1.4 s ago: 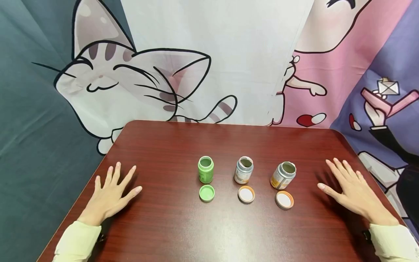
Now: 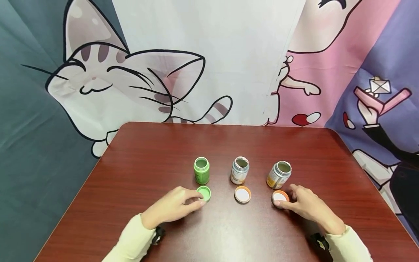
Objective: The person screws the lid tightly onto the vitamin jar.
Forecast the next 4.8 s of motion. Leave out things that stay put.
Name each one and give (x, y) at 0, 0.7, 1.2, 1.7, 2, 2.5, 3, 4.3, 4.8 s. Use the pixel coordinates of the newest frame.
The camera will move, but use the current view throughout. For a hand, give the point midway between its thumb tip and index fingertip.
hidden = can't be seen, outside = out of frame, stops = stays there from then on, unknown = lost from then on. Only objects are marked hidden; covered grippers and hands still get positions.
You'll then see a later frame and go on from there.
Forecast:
gray lid with orange lining: (280, 199) (279, 199) (286, 200) (295, 197) (296, 186) (292, 172) (286, 168) stops
left hand: (203, 206) (252, 196) (268, 185) (276, 173) (278, 172) (282, 172) (285, 173) stops
right hand: (282, 201) (274, 201) (283, 204) (293, 200) (293, 187) (291, 175) (291, 177) (280, 168) (281, 168)

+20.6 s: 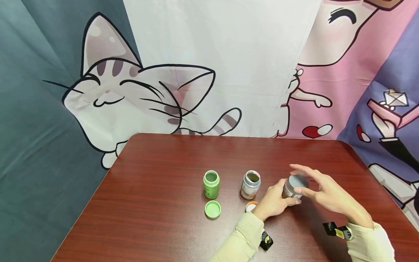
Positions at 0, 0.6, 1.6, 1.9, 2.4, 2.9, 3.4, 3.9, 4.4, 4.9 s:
left hand: (298, 192) (298, 193) (297, 192) (297, 192) (298, 192) (297, 192) (298, 192) (297, 192) (297, 193) (293, 185)

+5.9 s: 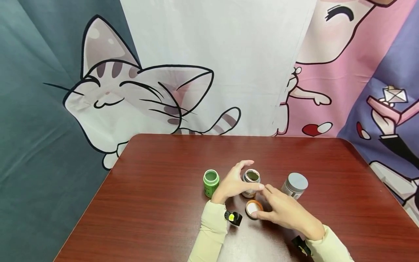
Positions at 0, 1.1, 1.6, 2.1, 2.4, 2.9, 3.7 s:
gray lid with orange lining: (253, 209) (253, 209) (262, 212) (262, 211) (263, 205) (257, 189) (254, 172)
left hand: (260, 174) (255, 186) stops
right hand: (254, 205) (251, 212) (256, 213) (255, 214) (259, 208) (253, 191) (255, 177)

